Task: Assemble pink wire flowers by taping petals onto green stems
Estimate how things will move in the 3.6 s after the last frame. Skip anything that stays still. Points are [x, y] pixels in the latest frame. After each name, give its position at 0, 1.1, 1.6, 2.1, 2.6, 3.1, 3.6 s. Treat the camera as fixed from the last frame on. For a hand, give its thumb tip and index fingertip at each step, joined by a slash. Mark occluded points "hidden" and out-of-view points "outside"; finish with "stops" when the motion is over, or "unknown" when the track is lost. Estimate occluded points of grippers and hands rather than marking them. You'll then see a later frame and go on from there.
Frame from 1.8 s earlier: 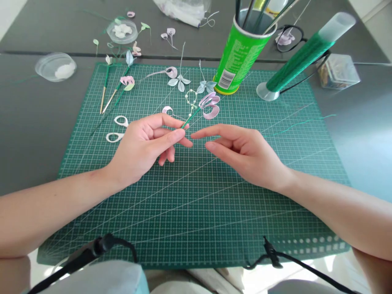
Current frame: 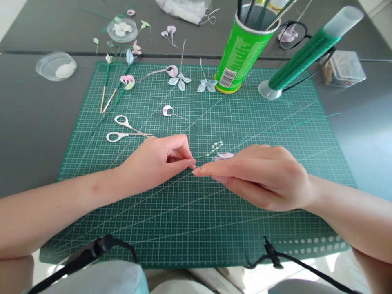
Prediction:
pink wire flower with green stem and bead loop: [212, 155] [227, 169] [209, 131] [212, 133] [211, 132] [208, 127] [207, 124]
left hand: [195, 161]/[184, 166] [194, 183]/[186, 188] [181, 143]/[180, 145] [184, 148]/[179, 150] [183, 145]/[197, 134] [192, 145]/[202, 127] [190, 146]/[200, 127]
right hand: [217, 178]/[195, 180] [205, 142]/[197, 149] [205, 145]/[196, 153] stops

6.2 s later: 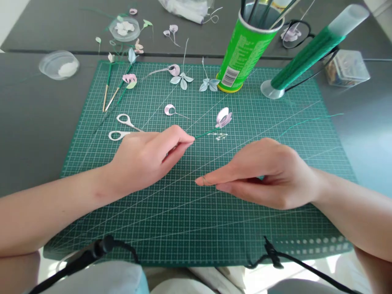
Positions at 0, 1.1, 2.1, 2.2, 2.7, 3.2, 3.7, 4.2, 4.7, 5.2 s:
pink wire flower with green stem and bead loop: [213, 131] [234, 183] [240, 187] [240, 187] [237, 179] [229, 167] [225, 163] [221, 170] stops
thin green thread: [292, 127] [291, 117] [288, 120] [287, 121] [289, 121] [297, 117] [298, 118] [296, 122] stops
left hand: [185, 142]/[188, 147] [175, 195]/[202, 199] [171, 201]/[197, 207] [173, 199]/[196, 205] [181, 185]/[198, 191] [194, 166]/[201, 174] [197, 163]/[201, 165] [200, 172]/[201, 173] [201, 173]/[200, 172] [199, 169]/[197, 169]
right hand: [218, 184]/[199, 187] [215, 149]/[206, 150] [212, 151]/[201, 154] [213, 151]/[202, 154] [216, 145]/[208, 148] [229, 152]/[224, 147] [226, 152]/[223, 146] [221, 161]/[212, 165] [213, 144]/[204, 146] [213, 141]/[203, 145]

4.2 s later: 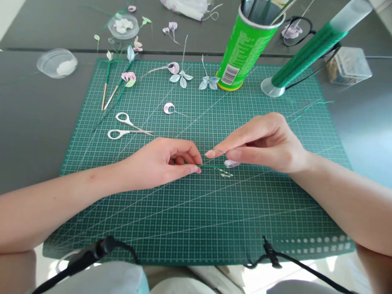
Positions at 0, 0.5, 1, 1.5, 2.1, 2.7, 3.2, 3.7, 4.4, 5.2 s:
pink wire flower with green stem and bead loop: [219, 167] [222, 169] [222, 167] [221, 169] [220, 147] [216, 145] [216, 140] [213, 127] [208, 121] [213, 150]
thin green thread: [295, 117] [293, 118] [294, 119] [294, 118] [291, 119] [290, 123] [290, 123] [291, 124] [285, 125] [280, 123]
left hand: [198, 170]/[199, 170] [199, 171]/[198, 170] [197, 167]/[196, 166] [199, 165]/[194, 167] [195, 150]/[203, 151] [197, 147]/[200, 148] [197, 147]/[197, 147] [196, 144]/[194, 141] [197, 140]/[193, 137] [198, 158]/[194, 157]
right hand: [219, 158]/[210, 162] [211, 141]/[202, 144] [212, 138]/[202, 142] [210, 138]/[202, 144] [208, 139]/[204, 145] [207, 150]/[203, 151] [208, 148]/[208, 152] [218, 122]/[216, 128] [207, 163]/[186, 138] [216, 180]/[201, 182]

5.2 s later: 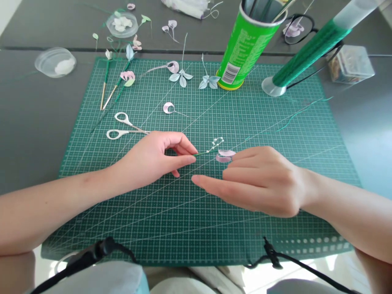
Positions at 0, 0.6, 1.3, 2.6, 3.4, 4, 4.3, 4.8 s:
pink wire flower with green stem and bead loop: [214, 152] [216, 172] [221, 154] [200, 120] [219, 173] [226, 174] [227, 163] [228, 159]
thin green thread: [284, 125] [294, 115] [292, 120] [277, 127] [273, 121] [288, 112] stops
left hand: [198, 160]/[194, 159] [199, 174]/[196, 175] [198, 162]/[191, 162] [186, 132]/[188, 133] [199, 172]/[202, 178] [199, 172]/[197, 177] [193, 160]/[196, 167] [195, 156]/[201, 158]
right hand: [216, 184]/[201, 185] [213, 144]/[195, 144] [209, 137]/[199, 139] [209, 177]/[207, 185] [223, 166]/[202, 171] [212, 128]/[202, 127] [208, 130]/[199, 132] [208, 140]/[198, 141]

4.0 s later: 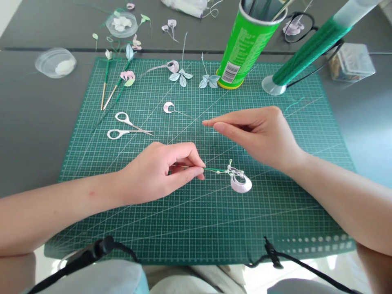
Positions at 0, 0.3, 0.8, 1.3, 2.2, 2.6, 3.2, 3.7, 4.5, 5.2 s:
pink wire flower with green stem and bead loop: [226, 171] [227, 161] [228, 156] [220, 140] [205, 113] [202, 110] [219, 168] [223, 177] [222, 141] [203, 115]
thin green thread: [288, 109] [285, 110] [285, 110] [282, 116] [286, 111] [274, 121] [273, 119] [282, 115] [280, 117] [280, 118]
left hand: [199, 170]/[197, 175] [193, 158]/[196, 165] [196, 154]/[201, 156] [194, 145]/[192, 144] [193, 135]/[189, 138] [191, 131]/[188, 133] [202, 173]/[199, 176] [203, 181]/[201, 184] [198, 155]/[187, 157] [186, 133]/[190, 130]
right hand: [212, 126]/[202, 126] [208, 128]/[199, 130] [208, 139]/[198, 139] [205, 140]/[201, 145] [224, 112]/[207, 111] [205, 154]/[188, 145] [224, 167]/[200, 163] [214, 139]/[199, 139] [208, 143]/[200, 148] [206, 156]/[205, 162]

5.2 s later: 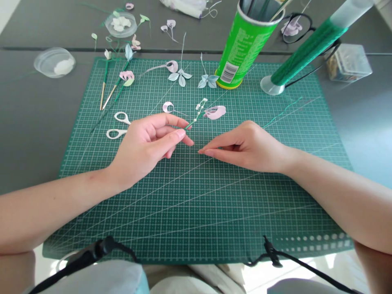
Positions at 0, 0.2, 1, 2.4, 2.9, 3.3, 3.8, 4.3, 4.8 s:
pink wire flower with green stem and bead loop: [202, 114] [200, 113] [194, 110] [208, 139] [214, 165] [219, 172] [225, 166] [192, 96] [185, 89]
thin green thread: [277, 117] [276, 118] [294, 106] [269, 119] [284, 109] [280, 111] [282, 111] [282, 112] [280, 114]
left hand: [184, 132]/[188, 129] [186, 131]/[188, 131] [184, 129]/[186, 130] [193, 150]/[193, 153] [195, 168]/[197, 174] [200, 178]/[198, 180] [202, 172]/[198, 176] [179, 121]/[177, 127] [176, 117]/[169, 114]
right hand: [205, 155]/[203, 161] [204, 156]/[207, 163] [228, 103]/[225, 82] [216, 156]/[198, 164] [226, 129]/[200, 121] [217, 128]/[194, 125] [217, 126]/[198, 124] [217, 125]/[200, 126] [216, 131]/[202, 137]

